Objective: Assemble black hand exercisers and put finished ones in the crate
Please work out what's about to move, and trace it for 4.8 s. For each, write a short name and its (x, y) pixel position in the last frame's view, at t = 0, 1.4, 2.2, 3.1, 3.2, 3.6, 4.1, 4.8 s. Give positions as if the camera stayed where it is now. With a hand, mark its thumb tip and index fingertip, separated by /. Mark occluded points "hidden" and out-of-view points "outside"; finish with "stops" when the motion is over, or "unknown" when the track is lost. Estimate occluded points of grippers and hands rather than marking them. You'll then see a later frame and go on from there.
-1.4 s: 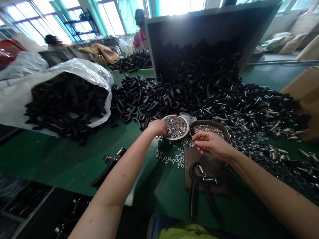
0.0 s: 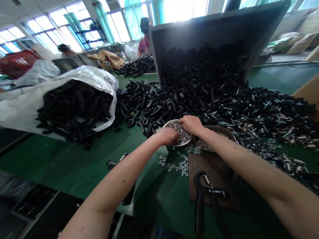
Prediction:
black hand exerciser: (207, 198) (208, 199) (213, 203) (210, 198) (210, 198) (209, 197) (207, 190) (210, 190)
wooden-handled hammer: hidden (310, 234) (310, 234) (306, 227) outside outside outside (310, 220)
left hand: (172, 142)/(174, 143) (200, 190)/(199, 192) (211, 194)/(209, 195) (201, 210)/(207, 188) (201, 210)/(207, 188) (201, 209)/(198, 187) (218, 206)/(211, 189) (213, 148)/(212, 147)
right hand: (183, 124)/(181, 125) (206, 168)/(206, 172) (206, 174)/(208, 176) (259, 189)/(251, 177) (251, 192)/(238, 175) (251, 219)/(235, 198) (254, 178)/(248, 170) (224, 142)/(224, 143)

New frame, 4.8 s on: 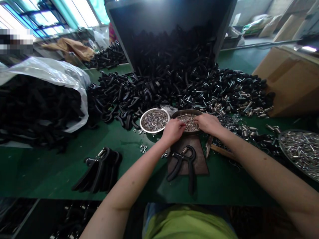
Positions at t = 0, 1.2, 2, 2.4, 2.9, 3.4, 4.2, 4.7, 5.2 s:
wooden-handled hammer: (237, 159) (237, 159) (237, 159) (237, 159) (248, 167) (237, 177) (241, 181) (244, 181) (249, 195)
left hand: (185, 128)/(185, 128) (181, 127)/(180, 127) (174, 154)/(174, 155) (186, 160)/(185, 159) (186, 158)/(185, 158) (186, 158)/(185, 158) (187, 158)/(186, 157) (186, 159)/(185, 158) (186, 160)/(184, 155)
right hand: (196, 122)/(196, 123) (187, 146)/(187, 147) (187, 146)/(187, 147) (194, 147)/(192, 145) (228, 158)/(232, 154) (218, 155)/(209, 144) (221, 158)/(211, 146) (224, 161)/(213, 149) (228, 168)/(216, 154)

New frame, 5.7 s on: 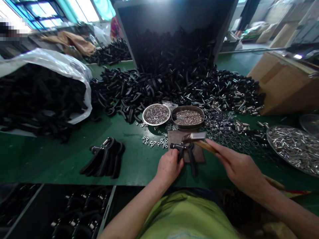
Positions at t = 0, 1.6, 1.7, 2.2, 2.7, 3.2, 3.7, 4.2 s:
wooden-handled hammer: (234, 163) (221, 147) (224, 148) (236, 153) stops
black plastic handle: hidden hidden hidden (135, 112) (128, 147) (145, 138) (159, 156) (165, 159)
silver metal spring: hidden hidden hidden hidden (240, 117) (206, 140) (191, 154) (189, 154)
left hand: (181, 160)/(179, 157) (124, 122)/(126, 122) (136, 116)/(137, 118) (139, 112)/(137, 108) (137, 138)/(137, 137) (142, 139)/(145, 137) (172, 152)/(168, 150) (181, 158)/(176, 153)
right hand: (217, 156)/(206, 143) (213, 148)/(208, 143) (210, 148)/(206, 142) (243, 122)/(239, 124) (234, 113)/(239, 117) (202, 140)/(204, 139) (188, 157)/(189, 153) (185, 157)/(185, 155)

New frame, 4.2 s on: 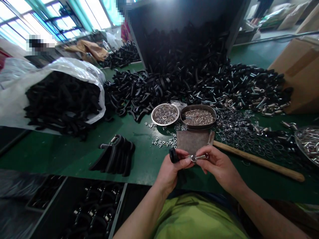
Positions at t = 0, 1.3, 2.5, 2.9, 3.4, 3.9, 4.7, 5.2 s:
black plastic handle: (174, 161) (183, 166) (190, 165) (189, 172) (192, 166) (195, 161) (182, 156) (183, 160)
silver metal spring: (200, 157) (200, 151) (200, 153) (198, 153) (197, 145) hidden hidden (178, 141)
adjustment screw with black knob: hidden hidden hidden hidden hidden hidden (208, 122) (190, 151)
left hand: (191, 161)/(186, 155) (195, 159)/(193, 160) (204, 163)/(199, 162) (199, 162)/(196, 165) (188, 144)/(201, 157) (201, 153)/(202, 161) (177, 140)/(181, 146) (181, 145)/(183, 149)
right hand: (195, 160)/(196, 158) (197, 154)/(196, 148) (198, 157)/(193, 154) (218, 139)/(217, 140) (207, 147)/(205, 150) (201, 154)/(195, 156) (214, 120)/(211, 116) (191, 147)/(188, 146)

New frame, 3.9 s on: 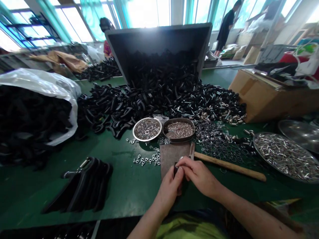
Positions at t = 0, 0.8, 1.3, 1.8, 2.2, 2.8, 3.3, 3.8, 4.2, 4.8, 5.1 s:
black plastic handle: (177, 177) (164, 174) (165, 179) (163, 173) (161, 170) (169, 172) stops
silver metal spring: hidden hidden (159, 158) (163, 156) (167, 154) (174, 157) stops
adjustment screw with black knob: hidden (186, 135) (170, 168) (167, 169) (166, 163) (172, 169) stops
left hand: (182, 168)/(184, 176) (159, 157)/(162, 163) (161, 163)/(164, 166) unknown
right hand: (182, 169)/(177, 173) (191, 134)/(189, 130) (171, 163)/(169, 162) (169, 168)/(166, 164) (167, 157)/(170, 163) (141, 134)/(142, 134) (154, 134)/(155, 136) (171, 159)/(168, 159) (168, 150)/(168, 152) (156, 121)/(155, 122) (175, 136)/(174, 136)

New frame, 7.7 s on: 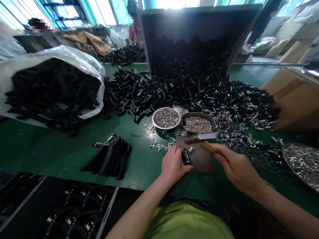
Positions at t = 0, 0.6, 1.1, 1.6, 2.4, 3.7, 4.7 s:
wooden-handled hammer: (239, 169) (241, 158) stops
black plastic handle: (183, 161) (181, 153) (203, 162) (206, 164) (204, 177) (203, 174) (193, 165)
silver metal spring: (191, 151) (190, 140) (199, 143) (199, 143) (193, 154) (197, 154) (191, 147)
adjustment screw with black knob: (187, 158) (188, 148) (198, 149) (207, 151) (197, 166) hidden (197, 156)
black hooked plastic handle: hidden hidden (129, 106) (130, 109) (183, 161) (190, 164) (181, 160)
left hand: (192, 168)/(184, 154) (196, 159)/(183, 147) (138, 106)/(135, 105) (135, 107)/(134, 105) (205, 174)/(190, 153) (202, 173)/(192, 149) (155, 131)/(155, 132)
right hand: (216, 156)/(207, 150) (211, 154)/(208, 143) (197, 150)/(197, 151) (199, 148)/(197, 149) (196, 160)/(193, 165) (193, 156)/(195, 161) (169, 108)/(170, 111)

